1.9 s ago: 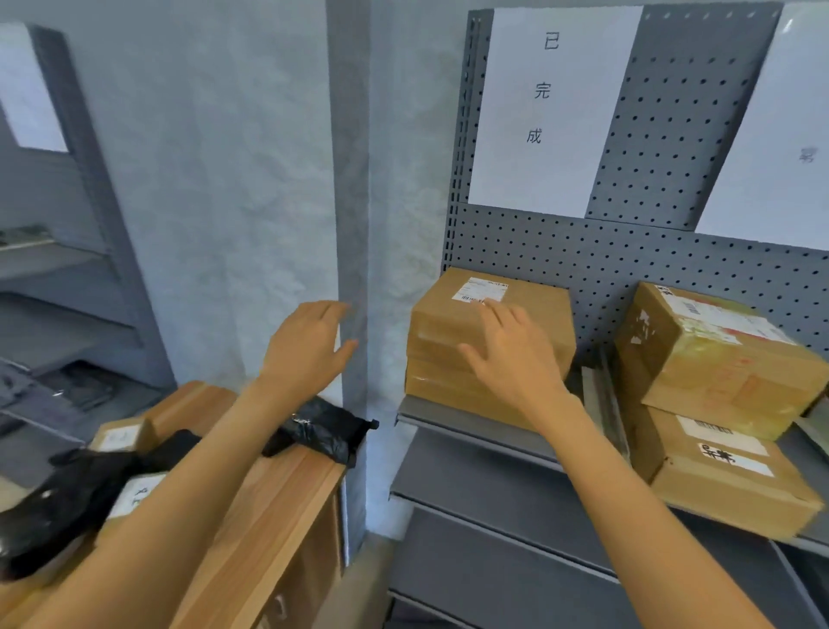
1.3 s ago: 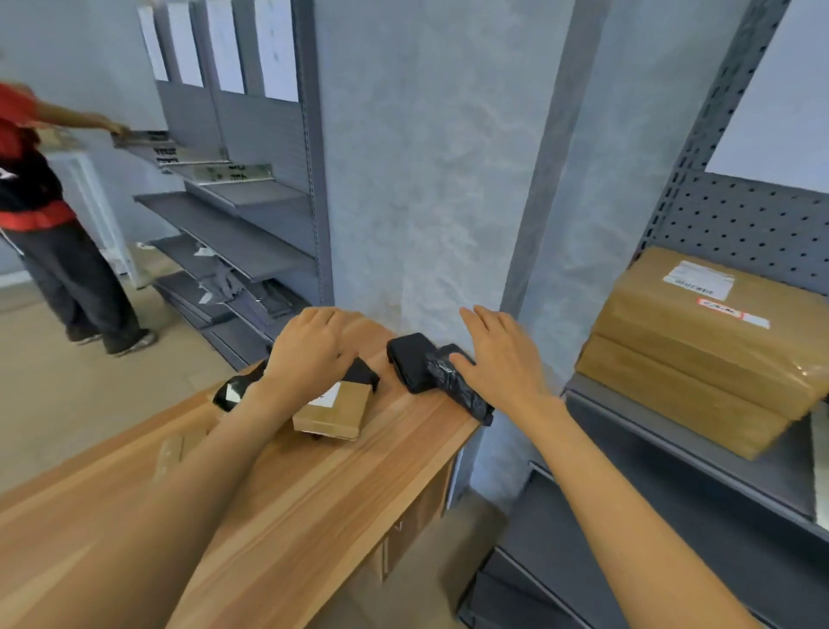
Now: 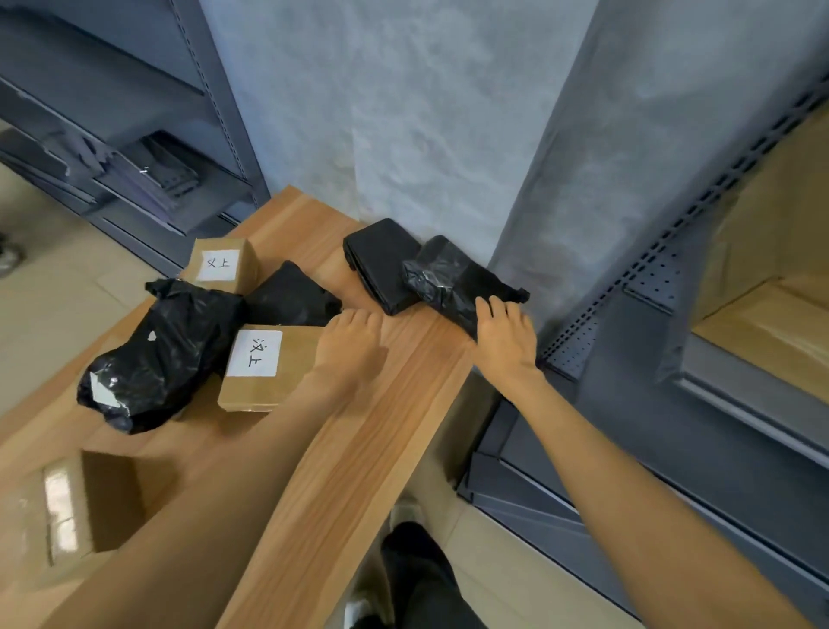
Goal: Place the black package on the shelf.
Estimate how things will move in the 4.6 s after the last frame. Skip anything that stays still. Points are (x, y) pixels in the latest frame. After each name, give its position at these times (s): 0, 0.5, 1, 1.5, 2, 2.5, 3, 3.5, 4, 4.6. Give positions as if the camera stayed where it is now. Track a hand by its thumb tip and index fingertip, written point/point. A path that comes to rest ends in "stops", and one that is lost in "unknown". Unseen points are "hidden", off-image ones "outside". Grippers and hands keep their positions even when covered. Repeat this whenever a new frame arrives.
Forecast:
crinkled black package with shipping label: (457, 283) (457, 283) (456, 283) (445, 265) (446, 290) (440, 306) (471, 348) (745, 426) outside hidden
left hand: (385, 342)/(376, 316) (401, 346)/(393, 320) (411, 350)/(397, 334) (411, 351)/(396, 334) (404, 354)/(396, 332) (367, 349)/(366, 328) (351, 354)/(359, 328) (571, 383)/(590, 332) outside unknown
right hand: (469, 335)/(483, 293) (450, 328)/(471, 284) (466, 319)/(470, 283) (462, 297)/(478, 264) (462, 294)/(471, 282) (455, 308)/(467, 295) (498, 370)/(510, 350) outside unknown

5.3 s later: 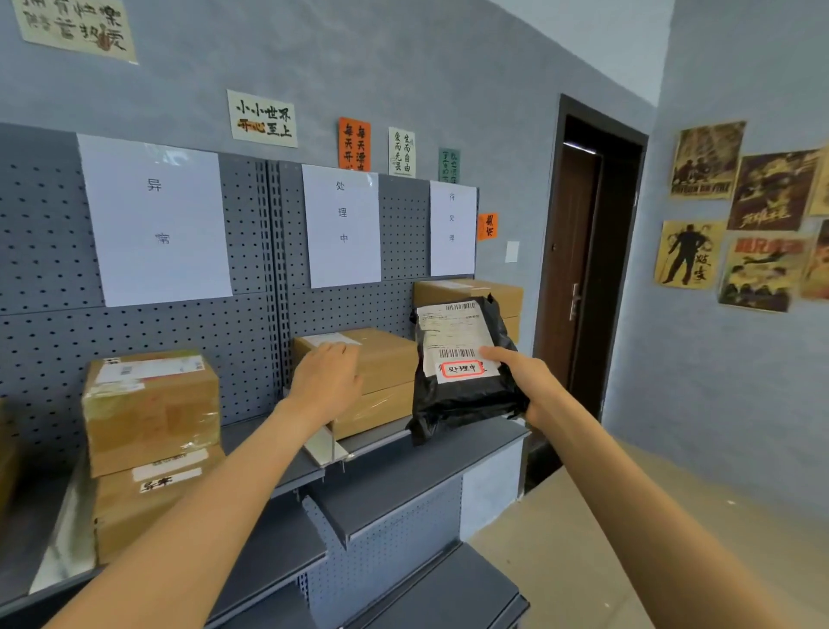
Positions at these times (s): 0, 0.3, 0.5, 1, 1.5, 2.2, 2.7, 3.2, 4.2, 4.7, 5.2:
crinkled black package with shipping label: (464, 363) (470, 349) (478, 348) (456, 338) (436, 342) (423, 371) (411, 373) (410, 375) (416, 372) (435, 366) (435, 366)
left hand: (360, 366)/(358, 346) (395, 356)/(391, 350) (410, 350)/(407, 343) (396, 340)/(389, 339) (391, 336)/(376, 335) (391, 338)/(376, 337) (390, 337)/(377, 337) (389, 338)/(377, 338) (388, 338)/(375, 338) (386, 333)/(373, 330) (360, 363)/(342, 355)
right hand: (477, 351)/(479, 354) (480, 340)/(481, 345) (486, 340)/(486, 346) (461, 334)/(458, 340) (441, 337)/(436, 345) (428, 363)/(433, 368) (413, 368)/(416, 375) (413, 371)/(419, 376) (418, 364)/(422, 359) (432, 342)/(426, 330) (411, 349)/(407, 333)

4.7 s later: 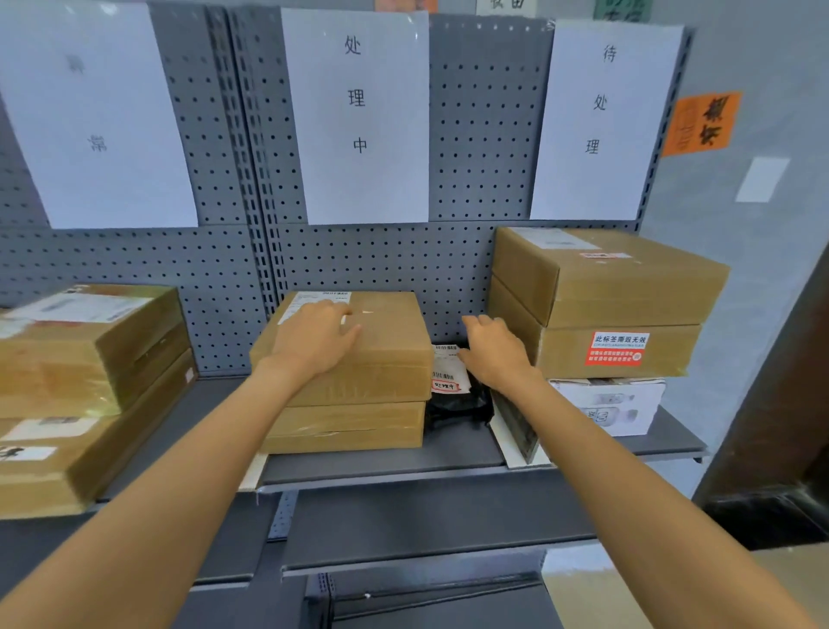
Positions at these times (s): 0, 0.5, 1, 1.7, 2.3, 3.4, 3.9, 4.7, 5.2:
left hand: (358, 319)/(350, 306) (198, 383)/(189, 357) outside unknown
right hand: (465, 344)/(468, 319) (342, 369)/(358, 333) outside outside outside outside outside outside outside

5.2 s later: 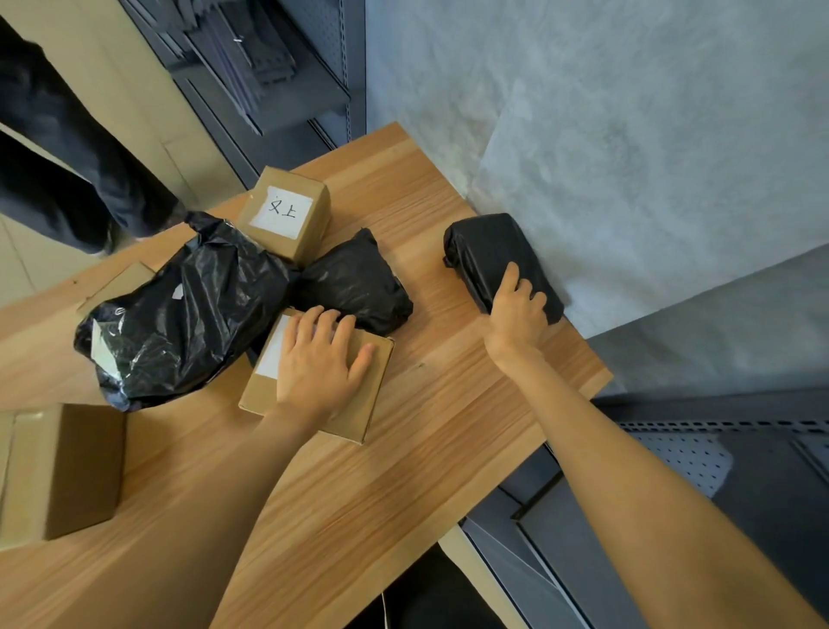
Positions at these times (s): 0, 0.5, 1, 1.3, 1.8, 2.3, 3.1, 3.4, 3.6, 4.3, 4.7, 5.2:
smooth black package with shipping label: (501, 266) (494, 270) (499, 271) (506, 274) (521, 310) (649, 475) hidden hidden hidden hidden hidden hidden
left hand: (369, 341)/(346, 321) (369, 341)/(347, 323) (369, 341)/(348, 318) (368, 339)/(347, 313) (366, 346)/(345, 300) (402, 426)/(384, 363) unknown
right hand: (490, 318)/(515, 268) (504, 282)/(509, 282) (489, 294)/(524, 285) (497, 290)/(524, 289) (522, 327)/(545, 327) (703, 528)/(669, 496) unknown

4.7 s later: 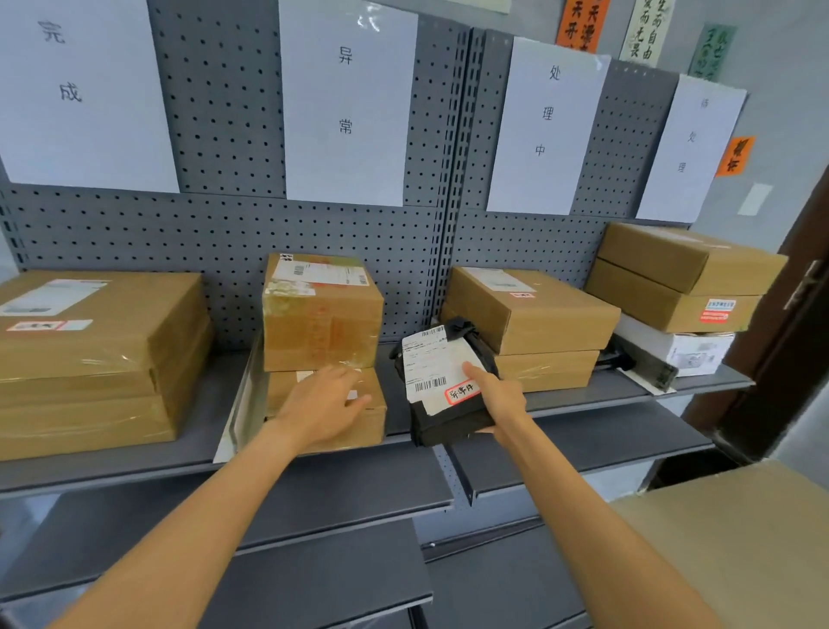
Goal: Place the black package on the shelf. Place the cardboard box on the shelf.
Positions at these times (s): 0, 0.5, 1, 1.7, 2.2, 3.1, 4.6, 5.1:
smooth black package with shipping label: (446, 381) (412, 360) (402, 357) (400, 361) (404, 361) (404, 361) hidden hidden
left hand: (369, 390)/(365, 369) (370, 383)/(363, 375) (362, 388)/(359, 379) (361, 389)/(359, 380) (364, 385)/(359, 378) (186, 615)/(162, 561) unknown
right hand: (459, 368)/(467, 382) (426, 350)/(435, 364) (414, 344)/(420, 359) (412, 349)/(425, 364) (422, 351)/(434, 357) (340, 512)/(343, 482) outside outside

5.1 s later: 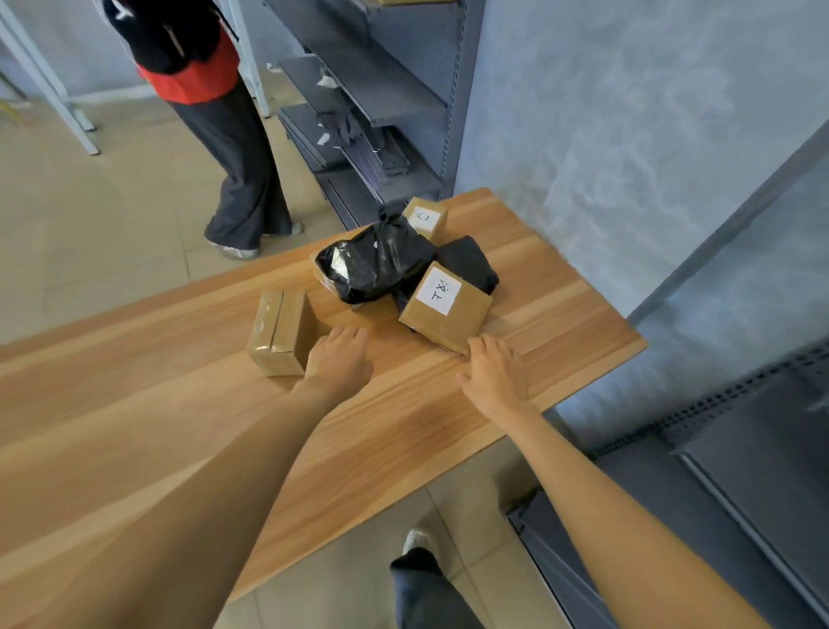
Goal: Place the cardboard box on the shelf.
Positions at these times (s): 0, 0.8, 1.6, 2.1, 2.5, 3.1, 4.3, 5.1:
small flat cardboard box with labels: (447, 307) (447, 307) (458, 274) (473, 297) (454, 276) (469, 260) (635, 323) hidden
left hand: (369, 357)/(364, 337) (385, 335)/(383, 312) (389, 290)/(389, 265) (443, 299)/(448, 257) (427, 266)/(425, 250) (438, 218)/(436, 223) (474, 282)/(484, 233) unknown
right hand: (458, 367)/(470, 340) (417, 342)/(440, 295) (454, 298)/(467, 263) (466, 294)/(451, 267) (473, 285)/(492, 226) (493, 249)/(501, 246) (683, 331)/(674, 356) unknown

